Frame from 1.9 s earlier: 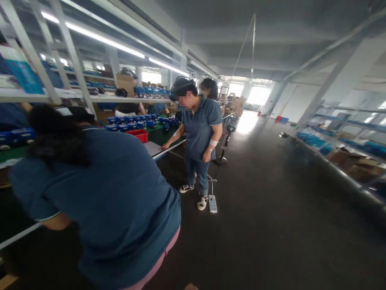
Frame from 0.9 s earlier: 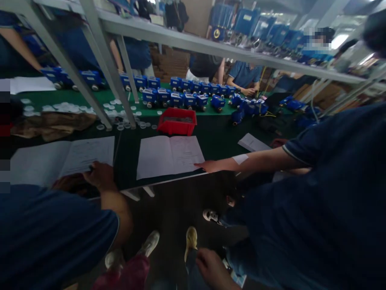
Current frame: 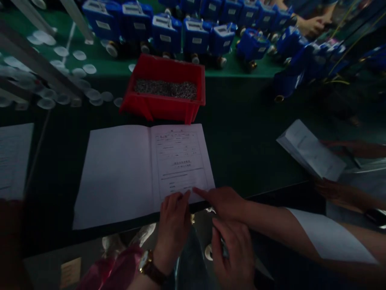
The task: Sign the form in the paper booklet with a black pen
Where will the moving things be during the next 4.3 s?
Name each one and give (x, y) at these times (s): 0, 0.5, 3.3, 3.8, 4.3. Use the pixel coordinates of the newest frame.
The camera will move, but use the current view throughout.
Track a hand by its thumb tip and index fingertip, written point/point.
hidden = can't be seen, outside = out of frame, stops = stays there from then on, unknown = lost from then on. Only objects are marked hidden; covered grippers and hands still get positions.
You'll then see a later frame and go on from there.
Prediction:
white paper booklet: (150, 170) (150, 170) (182, 176) (180, 170) (152, 168)
black pen: hidden hidden hidden (214, 210) (238, 200)
left hand: (183, 206)/(190, 193) (189, 213)/(194, 190) (183, 216)/(188, 205) unknown
right hand: (219, 230)/(215, 222) (216, 209)/(211, 197) unknown

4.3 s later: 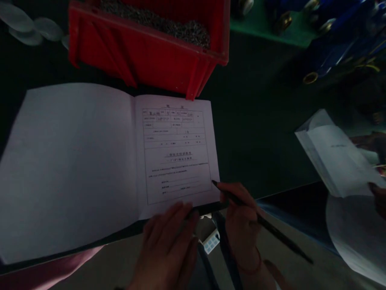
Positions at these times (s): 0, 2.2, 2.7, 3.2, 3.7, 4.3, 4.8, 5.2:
black pen: (259, 219) (239, 210) (246, 203) (238, 205) stops
left hand: (193, 232)/(197, 213) (223, 238)/(233, 226) (198, 214)/(203, 200) (200, 216)/(205, 204) stops
right hand: (230, 196)/(219, 187) (263, 194)/(234, 204) (211, 183)/(219, 192) (209, 180)/(214, 194) (208, 181)/(214, 197) stops

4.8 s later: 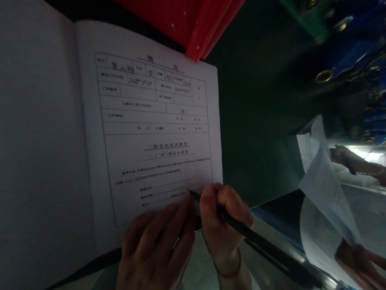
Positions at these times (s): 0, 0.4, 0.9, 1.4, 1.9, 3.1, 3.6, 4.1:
black pen: (249, 234) (246, 231) (249, 234) (250, 235) (254, 232) (264, 228) (254, 228) (252, 229)
left hand: (188, 236)/(193, 219) (187, 236)/(193, 220) (184, 236)/(192, 219) (184, 235)/(192, 217) (184, 233)/(192, 216) (184, 231)/(196, 210) stops
right hand: (211, 187)/(212, 212) (208, 189)/(211, 212) (207, 188)/(210, 212) (213, 189)/(217, 213) (212, 187)/(218, 209) (218, 189)/(225, 209) (218, 188)/(214, 207) (218, 190)/(216, 209)

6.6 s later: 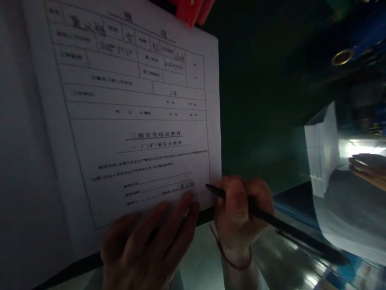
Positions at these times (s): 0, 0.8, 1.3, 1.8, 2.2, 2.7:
white paper booklet: (51, 133) (48, 142) (46, 135) (66, 197) (108, 190) (220, 246)
black pen: (271, 221) (265, 99) (274, 94) stops
right hand: (232, 182)/(230, 204) (235, 137)/(232, 141) (186, 186)/(201, 168) (201, 201)/(194, 187) (188, 202)/(182, 199) outside/(237, 236)

